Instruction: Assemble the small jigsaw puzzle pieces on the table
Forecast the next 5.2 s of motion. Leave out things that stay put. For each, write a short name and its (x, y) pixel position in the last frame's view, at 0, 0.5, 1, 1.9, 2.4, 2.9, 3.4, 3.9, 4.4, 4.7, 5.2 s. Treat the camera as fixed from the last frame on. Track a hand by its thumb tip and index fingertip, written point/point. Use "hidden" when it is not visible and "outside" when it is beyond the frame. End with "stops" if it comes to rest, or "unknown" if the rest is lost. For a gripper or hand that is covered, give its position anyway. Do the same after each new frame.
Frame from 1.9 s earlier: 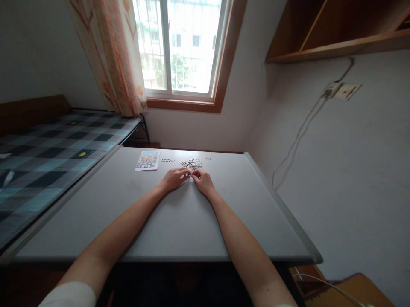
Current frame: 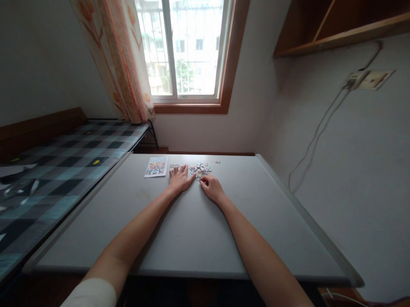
left hand: (195, 174)/(188, 166) (194, 174)/(187, 167) (195, 175)/(188, 166) (195, 175)/(187, 166) (194, 175)/(185, 168) (196, 173)/(186, 165) (196, 174)/(186, 166) (191, 175)/(187, 172) (190, 176)/(186, 180) (190, 176)/(186, 180) (185, 173)/(185, 179)
right hand: (201, 181)/(200, 183) (201, 182)/(200, 183) (201, 182)/(200, 183) (201, 182)/(199, 183) (200, 182)/(199, 183) (201, 182)/(199, 183) (201, 182)/(200, 184) (202, 182)/(200, 183) (216, 176)/(213, 174) (207, 179)/(208, 179) (206, 181)/(206, 179)

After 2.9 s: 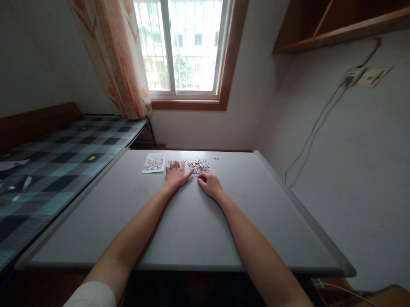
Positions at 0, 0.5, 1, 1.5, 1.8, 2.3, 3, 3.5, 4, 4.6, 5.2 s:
left hand: (194, 170)/(184, 162) (194, 170)/(184, 162) (189, 171)/(185, 168) (188, 173)/(184, 177) (188, 173)/(184, 177) (183, 169)/(183, 175) (185, 169)/(183, 174) (188, 171)/(186, 176) (195, 178)/(196, 175) stops
right hand: (199, 178)/(197, 180) (199, 178)/(198, 180) (200, 178)/(198, 179) (214, 173)/(212, 170) (205, 175)/(206, 175) (204, 177)/(204, 175) (203, 177)/(205, 177) (205, 176)/(205, 177) (202, 177)/(202, 177) stops

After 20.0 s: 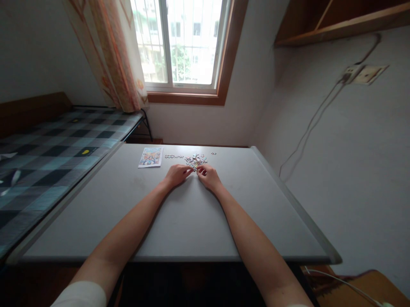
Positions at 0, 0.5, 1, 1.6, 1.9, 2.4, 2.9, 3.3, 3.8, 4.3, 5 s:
small jigsaw puzzle piece: (197, 170) (197, 170) (197, 170) (196, 170) (199, 169) (204, 168) (216, 167) (217, 167) hidden hidden hidden

